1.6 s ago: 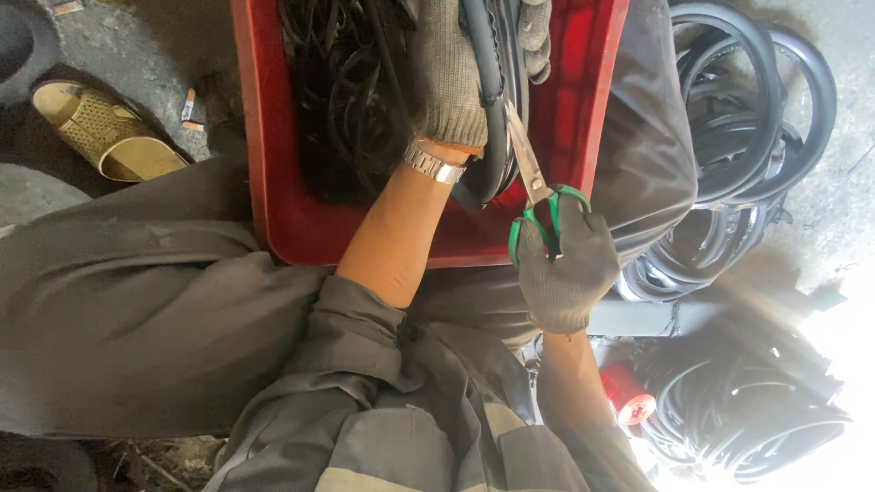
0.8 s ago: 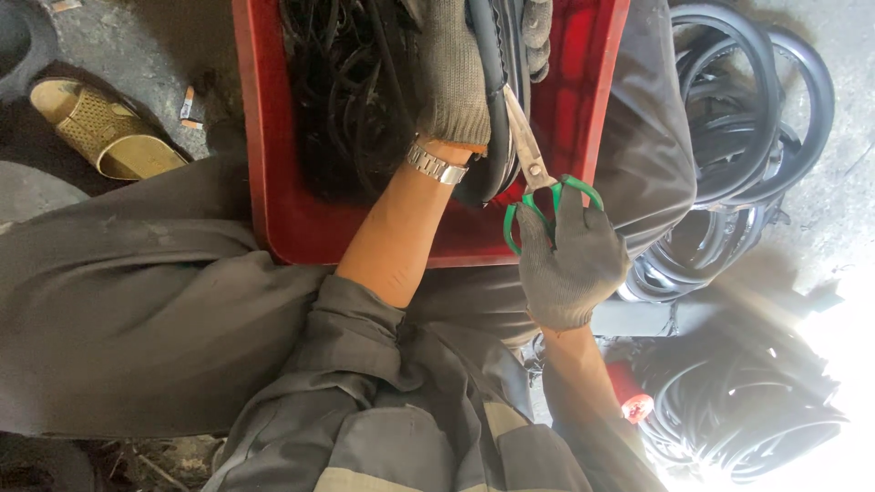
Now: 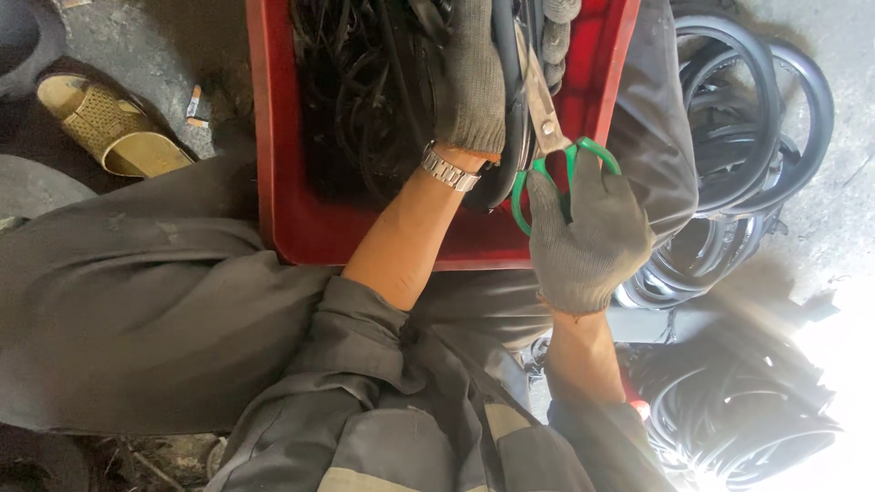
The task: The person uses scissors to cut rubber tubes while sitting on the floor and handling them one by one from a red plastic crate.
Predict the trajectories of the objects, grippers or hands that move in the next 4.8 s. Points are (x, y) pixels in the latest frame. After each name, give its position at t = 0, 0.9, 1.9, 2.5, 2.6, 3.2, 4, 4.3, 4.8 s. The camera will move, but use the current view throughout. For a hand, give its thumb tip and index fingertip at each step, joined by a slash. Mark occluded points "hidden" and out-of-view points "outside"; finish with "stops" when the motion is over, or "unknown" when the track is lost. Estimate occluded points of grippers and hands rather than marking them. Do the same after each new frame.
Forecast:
green-handled scissors: (551, 137) (558, 44) outside outside outside (630, 112) (543, 210) (559, 178) (636, 200)
black rubber tube ring: (511, 85) (518, 87) (530, 84) (512, 65) (520, 66) (585, 74) (572, 59) (520, 71) (518, 91)
left hand: (444, 32)/(490, 17) outside/(532, 10) outside/(551, 38) outside/(546, 42) outside/(557, 51) outside outside/(514, 0) outside outside/(537, 10)
right hand: (529, 176)/(578, 145) (543, 104)/(591, 75) (582, 23)/outside outside outside (579, 146)/(609, 90) (517, 208)/(526, 185) (547, 214)/(560, 189) (611, 234)/(616, 219)

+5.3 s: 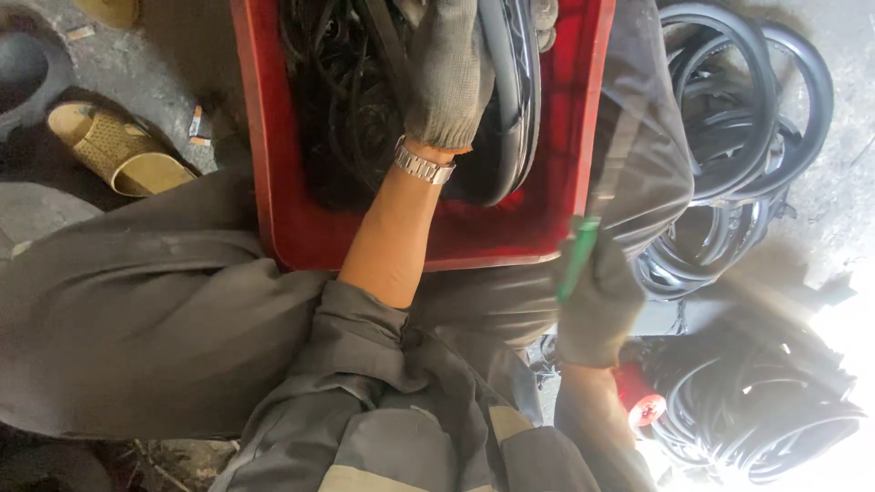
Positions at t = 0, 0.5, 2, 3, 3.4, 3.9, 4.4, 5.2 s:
green-handled scissors: (596, 209) (536, 216) (679, 133) (527, 188) (521, 180) (520, 171) (521, 157) (528, 106)
black rubber tube ring: (513, 85) (524, 82) (508, 83) (494, 87) (487, 86) (488, 85) (491, 81) (501, 81)
left hand: (474, 12)/(510, 1) (466, 1)/outside outside (480, 27)/(479, 18) (464, 29)/(468, 21) (442, 18)/(473, 29) outside/(497, 18) (462, 14)/(497, 12)
right hand: (569, 246)/(576, 223) (534, 253)/(524, 234) (676, 158)/(684, 152) (512, 225)/(550, 197) (505, 219)/(543, 193) (504, 213)/(544, 182) (504, 202)/(543, 168) (515, 161)/(550, 141)

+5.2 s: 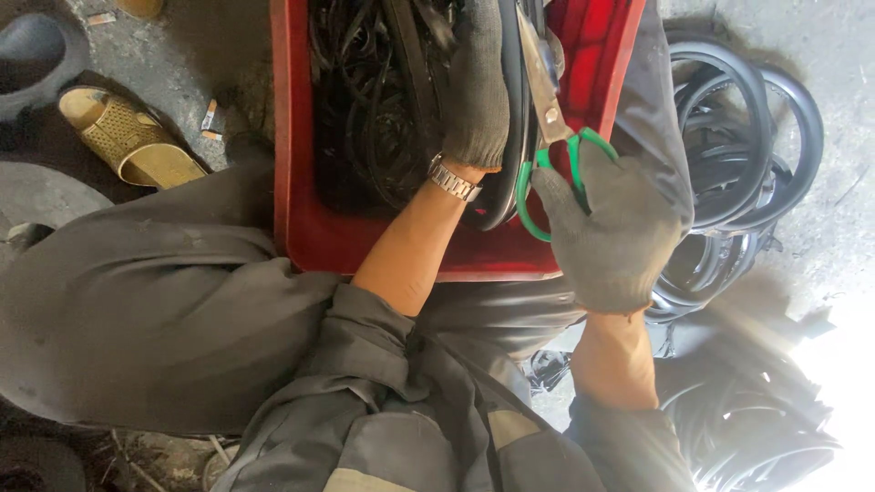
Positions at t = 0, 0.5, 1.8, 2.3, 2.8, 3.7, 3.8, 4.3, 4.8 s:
green-handled scissors: (554, 123) (564, 84) hidden hidden (564, 129) (555, 207) (557, 202) (545, 193) (543, 178)
left hand: (485, 30)/(517, 31) (499, 41)/(520, 31) outside/(557, 18) outside/(568, 30) outside outside/(574, 13) outside/(573, 15) outside/(555, 7) outside/(540, 26)
right hand: (537, 174)/(573, 157) (559, 145)/(577, 119) unknown

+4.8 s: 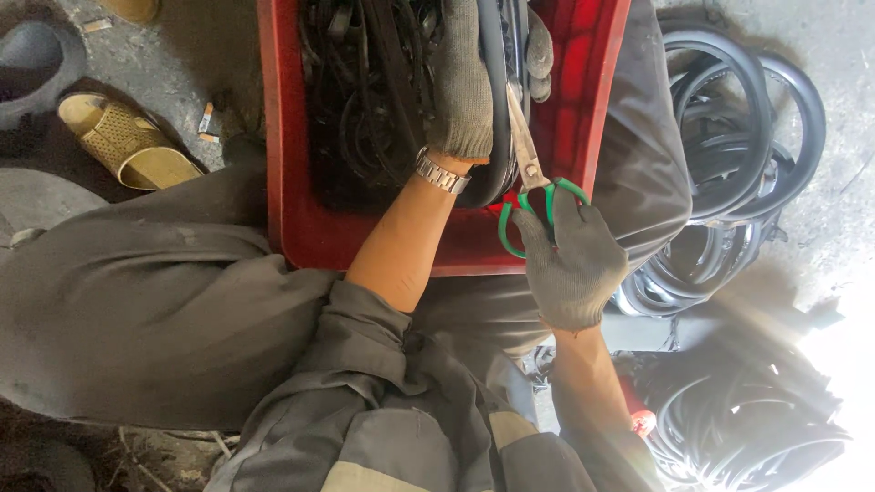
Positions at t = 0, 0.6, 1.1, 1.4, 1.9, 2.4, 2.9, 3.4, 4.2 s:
green-handled scissors: (532, 174) (538, 154) (538, 182) (539, 171) (539, 173) (543, 174) (545, 174) (540, 164) (544, 170)
left hand: outside/(521, 21) outside/(534, 10) outside outside/(538, 16) outside/(535, 20) outside/(529, 33) outside/(533, 33) outside/(532, 28) outside/(546, 13)
right hand: (515, 211)/(557, 182) (525, 194)/(559, 168) (529, 216)/(552, 195) (528, 204)/(553, 183) (528, 209)/(560, 185) (530, 206)/(564, 178) (531, 206)/(564, 182) (522, 197)/(563, 172) (531, 202)/(565, 172)

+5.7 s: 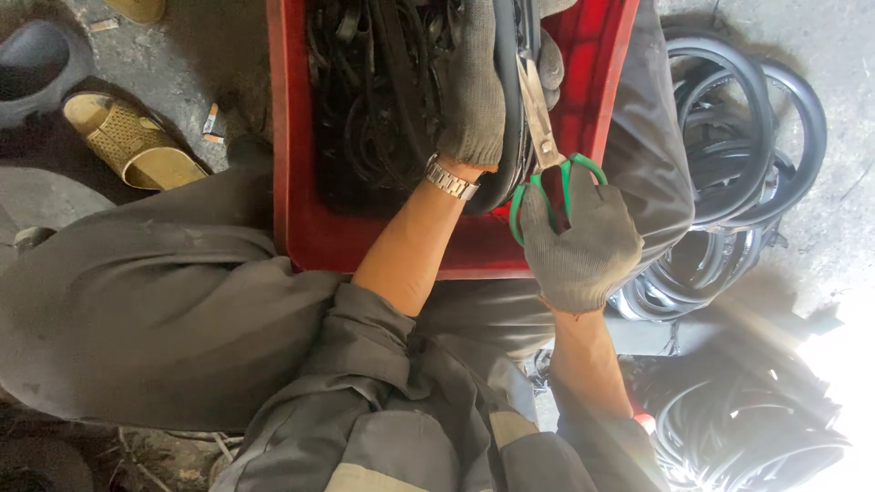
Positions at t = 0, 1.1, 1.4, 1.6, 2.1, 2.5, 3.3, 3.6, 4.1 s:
green-handled scissors: (547, 152) (550, 153) (551, 145) (552, 139) (549, 111) (555, 82) (585, 18) (597, 64) (573, 180)
black rubber tube ring: (514, 90) (521, 91) (520, 90) (522, 92) (519, 93) (523, 92) (544, 95) (530, 95) (531, 100)
left hand: outside/(531, 61) outside/(540, 60) outside/(535, 52) (487, 17)/(532, 54) (488, 51)/(519, 34) (490, 25)/(537, 7) (515, 24)/(564, 56) (466, 23)/(505, 8) outside
right hand: (527, 188)/(570, 161) (532, 189)/(572, 163) (532, 182)/(575, 158) (533, 178)/(576, 153) (531, 152)/(580, 122) (540, 132)/(582, 103) (592, 51)/(616, 37) (585, 121)/(581, 94) (529, 218)/(548, 185)

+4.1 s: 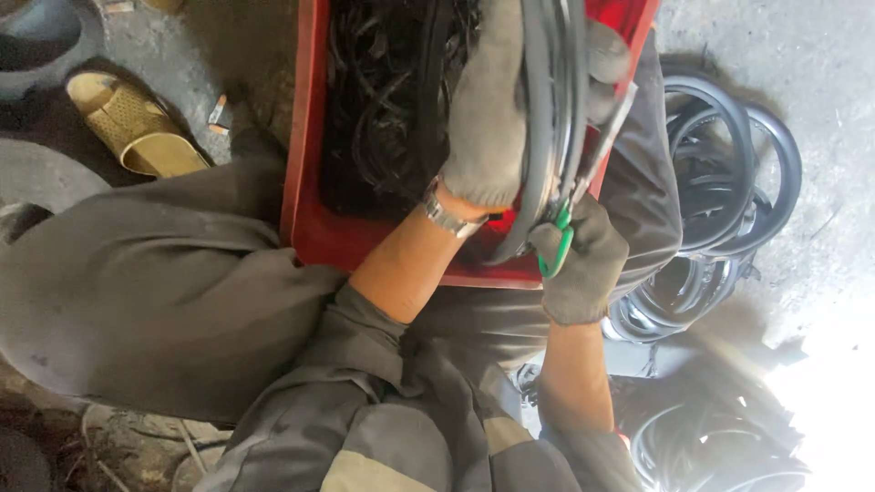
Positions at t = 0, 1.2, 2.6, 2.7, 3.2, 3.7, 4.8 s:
green-handled scissors: (577, 191) (531, 206) (535, 149) (536, 141) (543, 96) (546, 45) (630, 73)
black rubber tube ring: (551, 112) (504, 109) (508, 110) (508, 110) (513, 108) (518, 107) (529, 101)
left hand: (534, 16)/(554, 8) (466, 10)/(514, 34) (483, 32)/(536, 63) (480, 39)/(523, 58) (516, 63)/(493, 31) (484, 32)/(524, 31) (487, 33)/(551, 59)
right hand: (534, 226)/(553, 195) (515, 236)/(552, 212) (517, 194)/(560, 162) (519, 188)/(560, 158) (533, 152)/(567, 132) (542, 100)/(584, 83) (629, 119)/(634, 84)

